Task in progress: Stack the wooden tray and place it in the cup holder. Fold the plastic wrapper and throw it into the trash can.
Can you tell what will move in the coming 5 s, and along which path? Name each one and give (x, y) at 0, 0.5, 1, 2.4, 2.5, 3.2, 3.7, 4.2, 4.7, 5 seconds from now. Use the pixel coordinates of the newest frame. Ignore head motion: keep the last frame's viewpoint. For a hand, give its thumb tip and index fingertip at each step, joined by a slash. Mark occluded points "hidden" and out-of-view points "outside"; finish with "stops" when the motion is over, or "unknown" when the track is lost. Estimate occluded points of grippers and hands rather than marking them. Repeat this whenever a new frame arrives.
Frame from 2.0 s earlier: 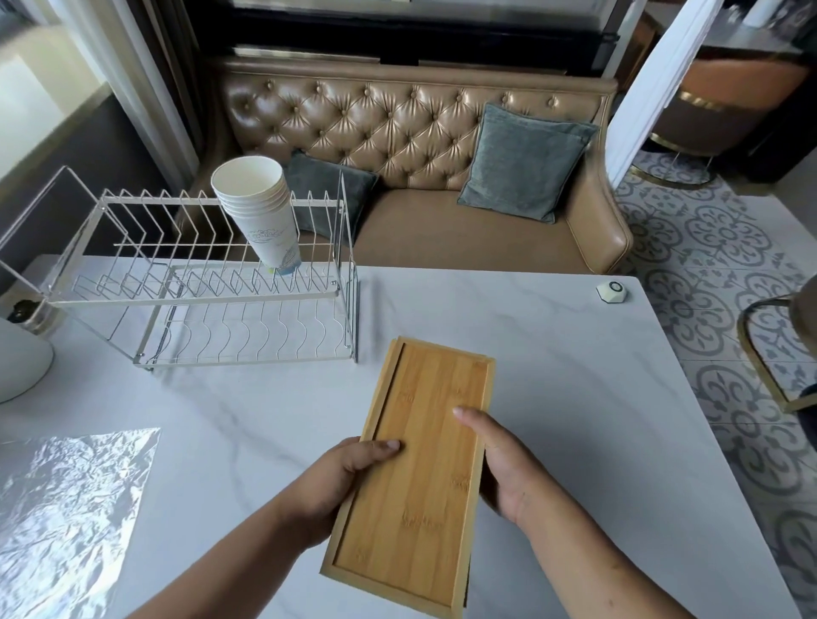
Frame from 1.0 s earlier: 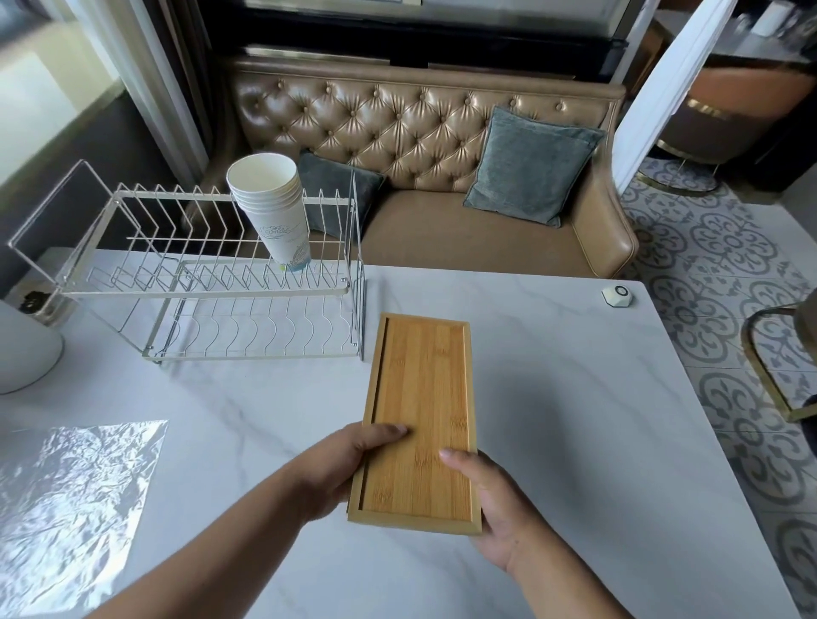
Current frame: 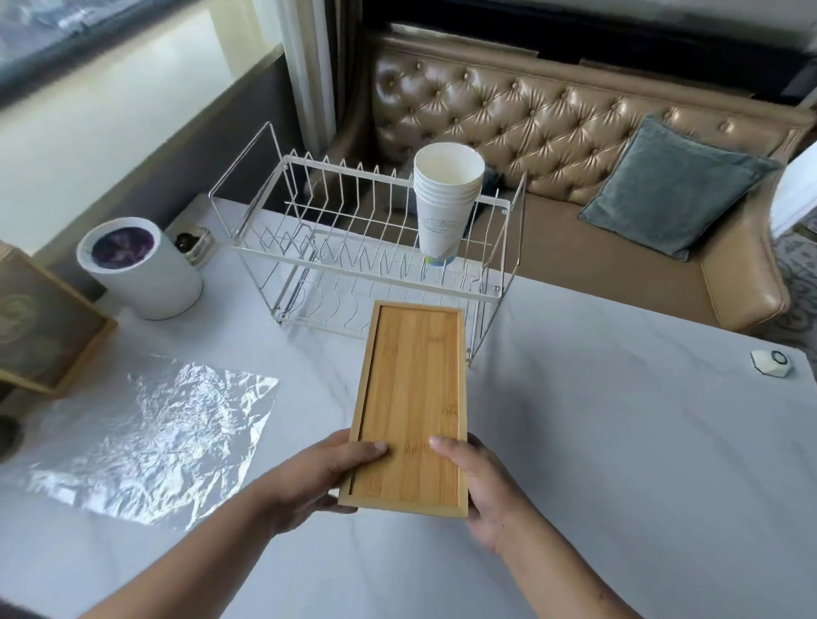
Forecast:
bamboo wooden tray box: (411, 402) (415, 307) (417, 298) (418, 306) stops
clear plastic wrapper: (153, 437) (153, 437) (153, 437) (153, 437) (153, 437) (191, 455) (293, 461) (399, 478) (503, 494) (521, 503)
left hand: (385, 439)/(390, 438) (383, 338)/(387, 348) (385, 323)/(389, 334) (355, 376)/(334, 349) (329, 395)/(307, 364) (181, 462)/(151, 431) (300, 486)/(270, 451) (432, 538)/(405, 486) (552, 565)/(523, 505) (573, 571)/(554, 509)
right hand: (428, 438)/(420, 425) (423, 335)/(416, 335) (420, 319)/(414, 325) (429, 398)/(452, 377) (416, 421)/(446, 392) (197, 475)/(201, 419) (313, 493)/(317, 444) (457, 536)/(459, 480) (571, 576)/(575, 520) (607, 552)/(616, 523)

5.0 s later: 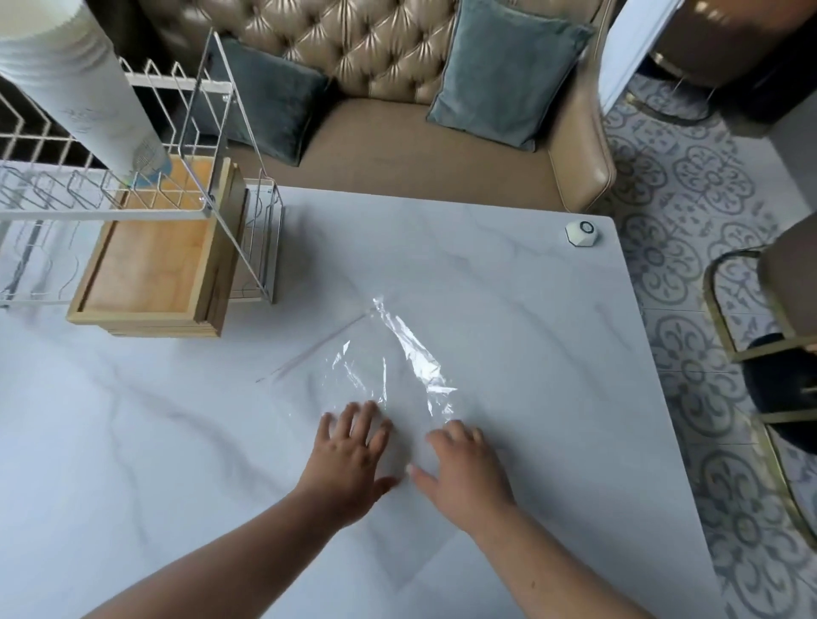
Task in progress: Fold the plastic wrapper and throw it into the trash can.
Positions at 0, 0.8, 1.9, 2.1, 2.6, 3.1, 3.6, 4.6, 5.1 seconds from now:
clear plastic wrapper: (380, 428) (421, 437) (430, 401) (391, 398) (345, 411) (293, 439) (594, 533) (714, 617) outside
left hand: (392, 487)/(377, 431) (370, 451)/(325, 416) (328, 346)/(329, 356) (275, 345)/(280, 357) (217, 350)/(192, 365) (236, 343)/(208, 338) (441, 437)/(466, 447) (626, 463)/(633, 379) (694, 433)/(660, 410)
right hand: (419, 460)/(435, 427) (490, 455)/(481, 447) (548, 368)/(542, 372) (527, 378)/(522, 381) (518, 410)/(528, 427) (396, 464)/(401, 456) (715, 490)/(659, 462) (815, 490)/(797, 451) (809, 481)/(763, 444)

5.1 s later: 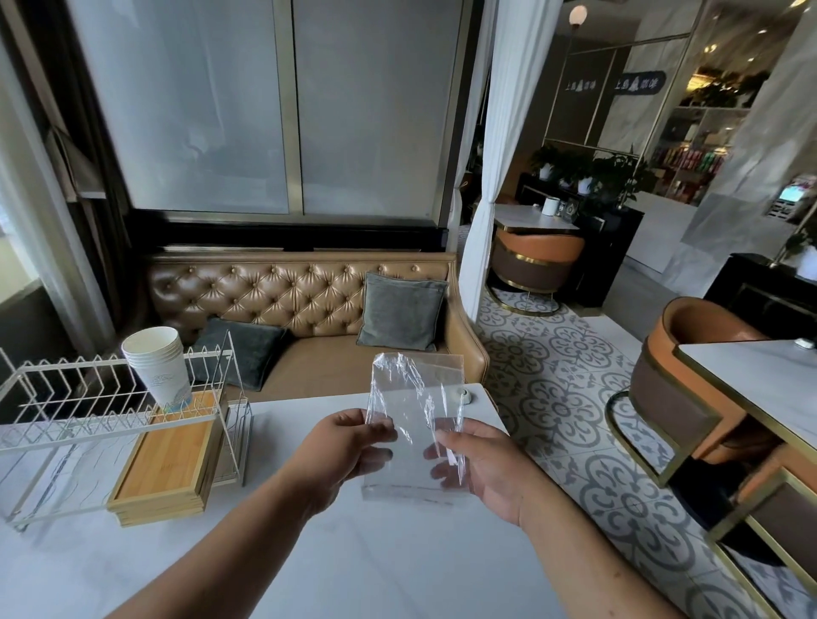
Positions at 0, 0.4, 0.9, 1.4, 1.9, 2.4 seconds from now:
clear plastic wrapper: (415, 428) (438, 452) (491, 484) (558, 532) (605, 543) (593, 557)
left hand: (394, 427)/(393, 428) (398, 442)/(417, 438) (462, 446)/(475, 460) (545, 505)/(552, 501) (553, 560)/(532, 517) (553, 519)/(530, 477)
right hand: (434, 436)/(427, 432) (471, 456)/(449, 448) (526, 487)/(508, 477) (564, 536)/(568, 532) (620, 561)/(630, 568) (598, 564)/(599, 564)

